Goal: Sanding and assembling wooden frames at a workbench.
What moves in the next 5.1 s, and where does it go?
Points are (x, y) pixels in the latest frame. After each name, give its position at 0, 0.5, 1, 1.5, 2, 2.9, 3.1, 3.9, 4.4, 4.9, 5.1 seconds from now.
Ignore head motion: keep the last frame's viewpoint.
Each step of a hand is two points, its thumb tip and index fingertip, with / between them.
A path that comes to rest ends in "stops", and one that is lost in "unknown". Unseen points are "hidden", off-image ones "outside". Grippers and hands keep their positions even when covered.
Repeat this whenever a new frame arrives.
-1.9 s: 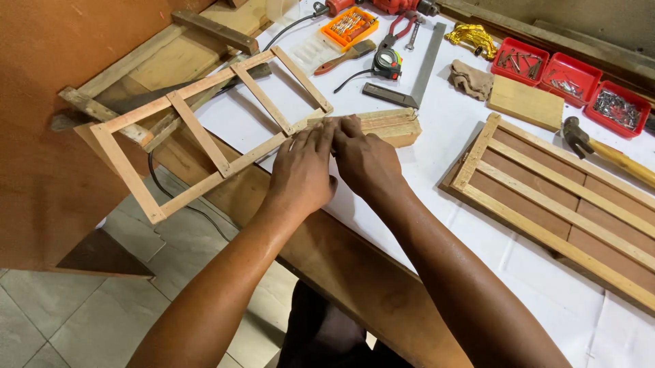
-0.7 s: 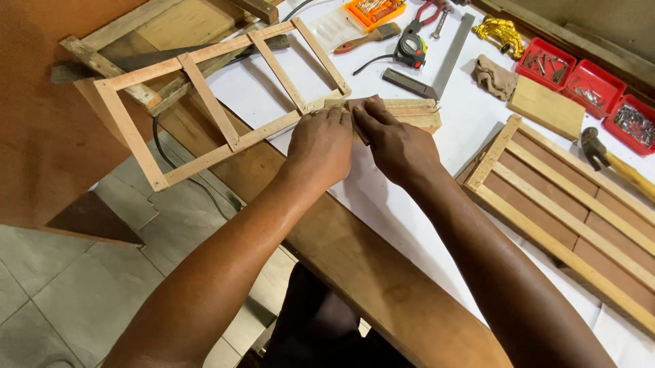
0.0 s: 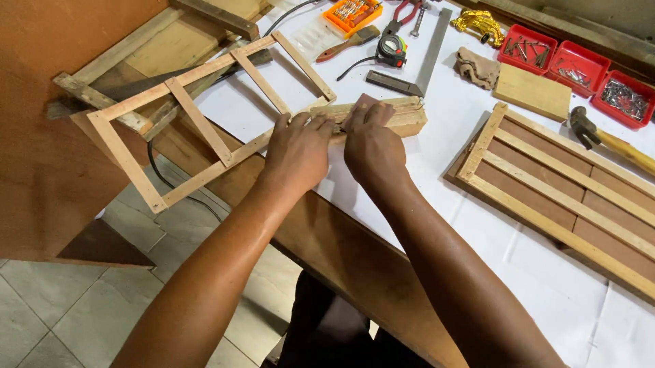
folded reddish-brown sandpaper: (369, 108) (356, 115) (382, 109) (350, 114) (395, 110) (399, 111) (367, 117) (361, 115) (365, 113) (336, 115) (374, 112)
short thin wooden strip: (356, 112) (373, 111) (359, 110) (369, 109) (361, 113) (359, 114) (370, 112) (378, 110) (360, 113) (370, 111) (361, 112)
left hand: (318, 147)/(327, 118) (323, 144)/(327, 117) (322, 144)/(323, 121) (325, 141)/(325, 133) (326, 151)/(324, 126) (324, 150)/(320, 144) (328, 154)/(324, 138) (389, 150)/(368, 118) (373, 145)/(372, 108) (371, 156)/(348, 109) (403, 160)/(385, 110)
right hand: (361, 135)/(368, 103) (379, 136)/(351, 116) (362, 135)/(375, 109) (367, 130)/(344, 117) (390, 138)/(390, 113) (405, 130)/(393, 114) (378, 150)/(362, 121) (415, 136)/(406, 109) (416, 132)/(406, 113) (428, 136)/(407, 111) (423, 135)/(407, 114)

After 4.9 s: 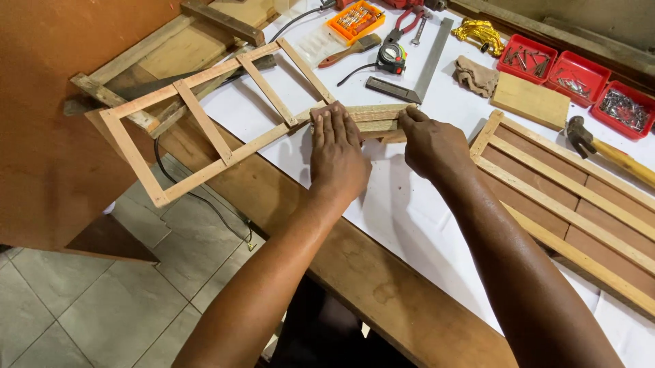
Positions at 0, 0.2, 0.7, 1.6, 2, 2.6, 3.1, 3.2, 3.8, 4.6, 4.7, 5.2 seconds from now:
folded reddish-brown sandpaper: (332, 117) (369, 115) (338, 128) (353, 129) (326, 119) (359, 127) (332, 115) (355, 114) (321, 124) (368, 131) (350, 128) (376, 118)
left hand: (365, 157)/(343, 112) (397, 162)/(380, 112) (349, 194)/(347, 122) (354, 204)/(360, 124) (374, 188)/(338, 113) (373, 204)/(367, 122) (379, 158)/(341, 108) (395, 153)/(364, 106) (358, 180)/(334, 117) (377, 177)/(377, 127) (361, 171)/(360, 121) (414, 160)/(386, 110)

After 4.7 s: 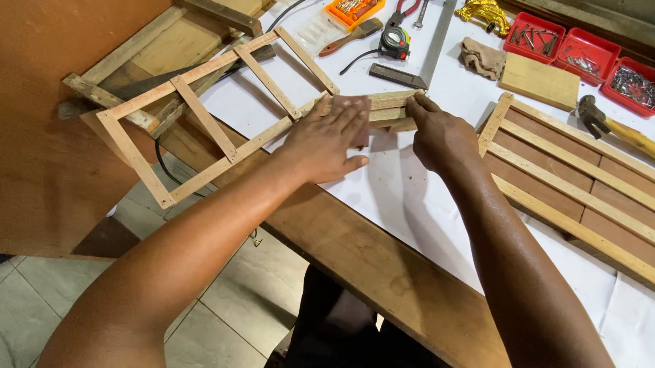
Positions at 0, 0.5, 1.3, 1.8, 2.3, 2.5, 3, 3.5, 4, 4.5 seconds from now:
folded reddish-brown sandpaper: (352, 116) (381, 103) (331, 107) (379, 114) (305, 116) (350, 109) (377, 117) (349, 100) (369, 109) (362, 108)
short thin wooden strip: (375, 101) (358, 101) (371, 101) (360, 105) (363, 106) (375, 105) (357, 106) (380, 102) stops
left hand: (366, 160)/(362, 108) (420, 146)/(389, 95) (382, 143)/(337, 98) (395, 166)/(388, 107) (345, 145)/(307, 102) (382, 148)/(360, 100) (386, 167)/(385, 114) (386, 134)/(353, 90) (381, 161)/(382, 111) (396, 152)/(375, 102)

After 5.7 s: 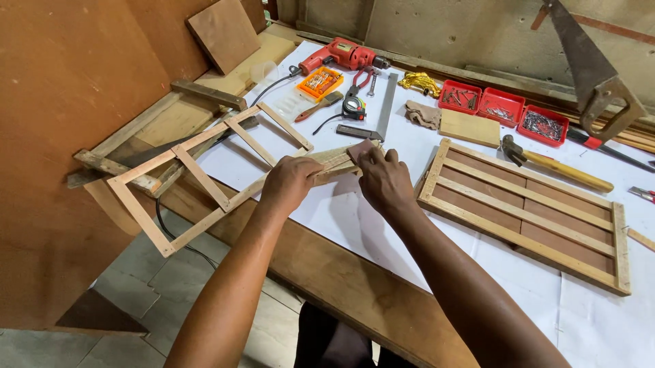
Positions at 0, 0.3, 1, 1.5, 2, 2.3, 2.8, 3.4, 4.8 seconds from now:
folded reddish-brown sandpaper: (360, 151) (337, 163) (344, 208) stops
short thin wooden strip: (334, 160) (324, 169) (385, 176) (480, 193) (542, 218) (499, 208) (460, 186) (563, 216) (562, 227)
left hand: (313, 176)/(319, 166) (312, 175)/(318, 165) (359, 175)/(366, 166) (450, 174)/(451, 168) (524, 217)/(522, 205) (486, 204)/(468, 204) (438, 202)/(452, 165) (558, 205)/(558, 189) (567, 200)/(569, 190)
right hand: (367, 177)/(363, 157) (346, 189)/(336, 170) (408, 186)/(411, 169) (512, 222)/(517, 205) (578, 236)/(578, 228) (512, 221)/(521, 226) (488, 188)/(483, 194) (578, 244)/(573, 232) (569, 265)/(564, 244)

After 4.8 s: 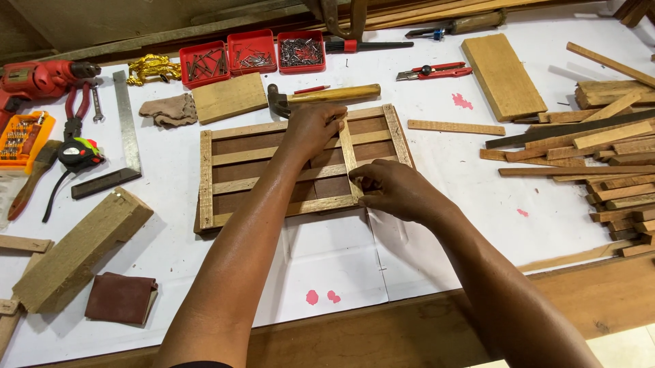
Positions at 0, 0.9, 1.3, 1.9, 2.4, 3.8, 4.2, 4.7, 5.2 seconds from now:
black and green tape measure: (80, 154) (80, 154) (80, 154) (80, 154) (86, 154) (322, 114) (307, 115) (308, 115) (283, 83)
left hand: (346, 124)/(345, 111) (349, 124)/(346, 111) (346, 121)/(342, 106) (224, 193)/(220, 176) (84, 175)/(69, 154) (324, 136)/(329, 96) (310, 132)/(315, 98) (312, 134)/(315, 102) (292, 104)/(290, 60)
right hand: (361, 199)/(352, 178) (364, 198)/(355, 179) (360, 194)/(357, 173) (229, 211)/(225, 196) (100, 174)/(99, 161) (344, 131)/(341, 117) (385, 124)/(393, 110) (394, 122)/(395, 111) (300, 104)/(296, 70)

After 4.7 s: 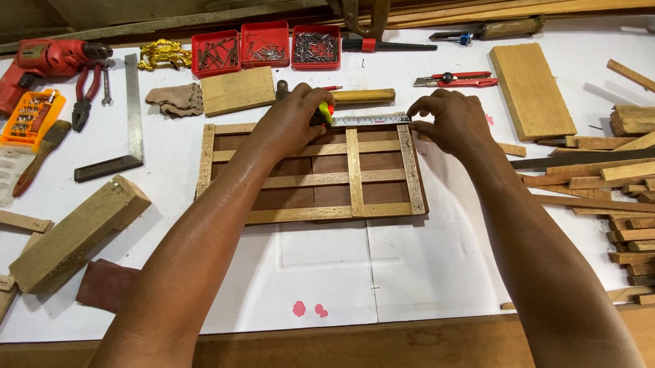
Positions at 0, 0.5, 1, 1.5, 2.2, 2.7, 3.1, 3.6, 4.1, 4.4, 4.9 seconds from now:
black and green tape measure: (322, 112) (293, 83) (139, 125) (149, 136) (163, 151) stops
small metal nail: hidden hidden hidden hidden hidden hidden hidden (363, 91) (357, 114) stops
left hand: (324, 133)/(330, 100) (303, 104)/(303, 59) (143, 129)/(139, 100) (188, 135)/(190, 125) (316, 49)/(312, 49) (306, 60)/(309, 60) (327, 55)/(327, 48) (360, 92)/(356, 91) (363, 147)/(354, 111) stops
right hand: (411, 128)/(414, 115) (312, 106)/(311, 68) (158, 135)/(165, 115) (193, 140)/(192, 129) (335, 51)/(341, 54) (336, 55)/(335, 54) (338, 54)/(343, 51) (368, 86)/(367, 87) (360, 113)/(365, 107) (357, 116)/(362, 111) (357, 120)/(363, 111)

